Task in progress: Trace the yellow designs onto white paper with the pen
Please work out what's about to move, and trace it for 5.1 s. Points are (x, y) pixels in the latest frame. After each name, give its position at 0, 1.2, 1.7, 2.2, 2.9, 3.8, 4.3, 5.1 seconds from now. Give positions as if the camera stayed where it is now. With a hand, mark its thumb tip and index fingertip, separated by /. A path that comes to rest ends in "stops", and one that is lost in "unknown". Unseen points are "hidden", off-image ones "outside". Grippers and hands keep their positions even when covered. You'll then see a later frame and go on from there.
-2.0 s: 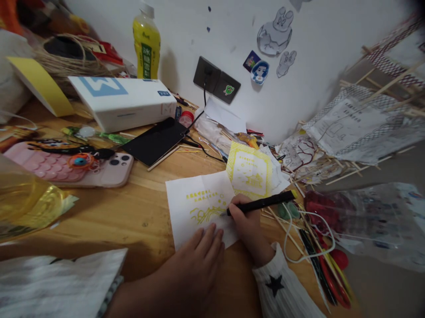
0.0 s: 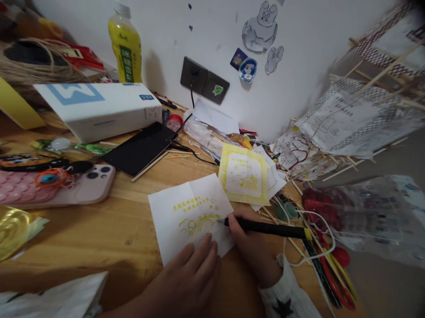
black marker pen with yellow end: (263, 227) (262, 224) (263, 216) (266, 212) (262, 215) (261, 222) (259, 222) (263, 217)
right hand: (230, 215)/(227, 226) (230, 217)/(228, 227) (234, 212)/(234, 223) (237, 209)/(237, 219) (234, 213)/(235, 223) (230, 219)/(228, 228) (228, 218)/(226, 228) (234, 214)/(234, 224)

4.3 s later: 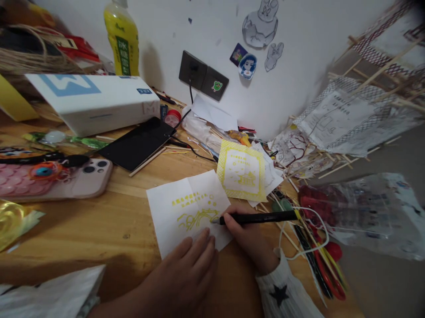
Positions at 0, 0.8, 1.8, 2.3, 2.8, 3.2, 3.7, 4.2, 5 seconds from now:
black marker pen with yellow end: (256, 217) (260, 212) (265, 207) (257, 218) (256, 218) (259, 215) (260, 212) (263, 207) hidden
white paper with yellow drawing: (189, 214) (189, 214) (189, 214) (189, 214) (189, 214) (189, 214) (189, 214) (189, 214) (201, 225)
left hand: (213, 287)/(216, 258) (213, 287)/(216, 257) (214, 287)/(216, 257) (213, 287)/(217, 258) (214, 287)/(215, 258) (214, 286)/(217, 257) (214, 287)/(217, 258) (213, 291)/(217, 259) (190, 207)/(193, 193)
right hand: (225, 214)/(224, 222) (231, 210)/(231, 219) (237, 206)/(238, 216) (225, 215)/(224, 222) (225, 215)/(224, 224) (228, 214)/(228, 224) (231, 211)/(231, 220) (234, 208)/(235, 219) unknown

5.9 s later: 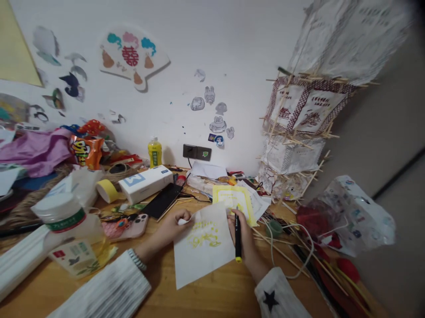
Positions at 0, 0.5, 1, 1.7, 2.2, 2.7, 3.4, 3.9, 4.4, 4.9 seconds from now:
black marker pen with yellow end: (238, 237) (245, 232) (243, 233) (249, 228) (257, 227) (251, 218) (241, 202) (237, 219) (238, 227) (237, 229)
white paper with yellow drawing: (205, 242) (214, 224) (212, 221) (217, 228) (216, 230) (222, 228) (217, 239) (214, 243) (217, 240) (217, 240)
left hand: (195, 221)/(184, 224) (198, 222)/(201, 215) (198, 220)/(199, 217) (205, 221)/(200, 225) (200, 218)/(204, 211) (203, 224)/(213, 210) (200, 228)/(211, 225) (207, 232)/(212, 224) (207, 241)/(210, 218) (208, 243)/(209, 218)
right hand: (229, 220)/(229, 212) (237, 217)/(241, 209) (237, 217)/(240, 209) (243, 211)/(246, 204) (244, 219)/(249, 213) unknown

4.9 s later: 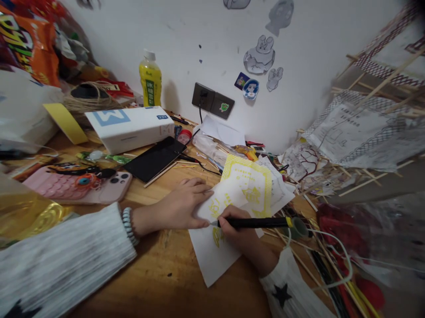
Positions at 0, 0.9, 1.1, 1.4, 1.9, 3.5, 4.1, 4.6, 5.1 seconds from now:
black marker pen with yellow end: (252, 223) (257, 218) (255, 219) (257, 217) (253, 230) (277, 226) (284, 224) (317, 231) (258, 227)
white paper with yellow drawing: (222, 231) (222, 231) (222, 231) (222, 231) (222, 231) (224, 231) (236, 226) (230, 240) (229, 252)
left hand: (208, 226)/(214, 195) (208, 225)/(215, 195) (207, 224)/(214, 196) (207, 224)/(215, 195) (206, 222)/(215, 195) (206, 198)/(212, 194) (204, 195)/(213, 189) (211, 214)/(218, 210) (209, 221)/(219, 215)
right hand: (220, 219)/(221, 228) (225, 214)/(227, 223) (224, 215)/(229, 225) (226, 216)/(231, 227) (217, 226)/(219, 235) (259, 198)/(257, 190) (261, 205)/(261, 196) (281, 202)/(267, 197) (225, 216)/(225, 225)

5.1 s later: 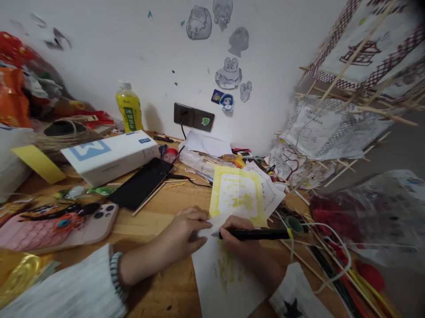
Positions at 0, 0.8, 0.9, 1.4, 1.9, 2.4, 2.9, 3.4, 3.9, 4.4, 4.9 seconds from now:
right hand: (221, 230)/(222, 239) (222, 232)/(223, 241) (222, 231)/(223, 240) (221, 233)/(223, 243) (225, 230)/(229, 240) (226, 235)/(232, 245) (223, 235)/(226, 245) (221, 236)/(222, 245) (221, 239)/(225, 249) (223, 241)/(228, 252) (226, 242)/(231, 251)

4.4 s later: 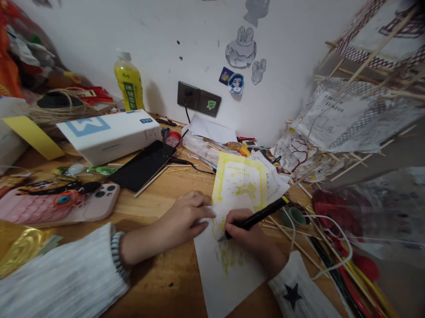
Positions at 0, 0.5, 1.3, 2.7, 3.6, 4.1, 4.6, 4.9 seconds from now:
right hand: (225, 226)/(230, 237) (228, 228)/(233, 236) (226, 225)/(230, 234) (225, 220)/(227, 228) (227, 220)/(230, 229) (229, 223)/(232, 232) stops

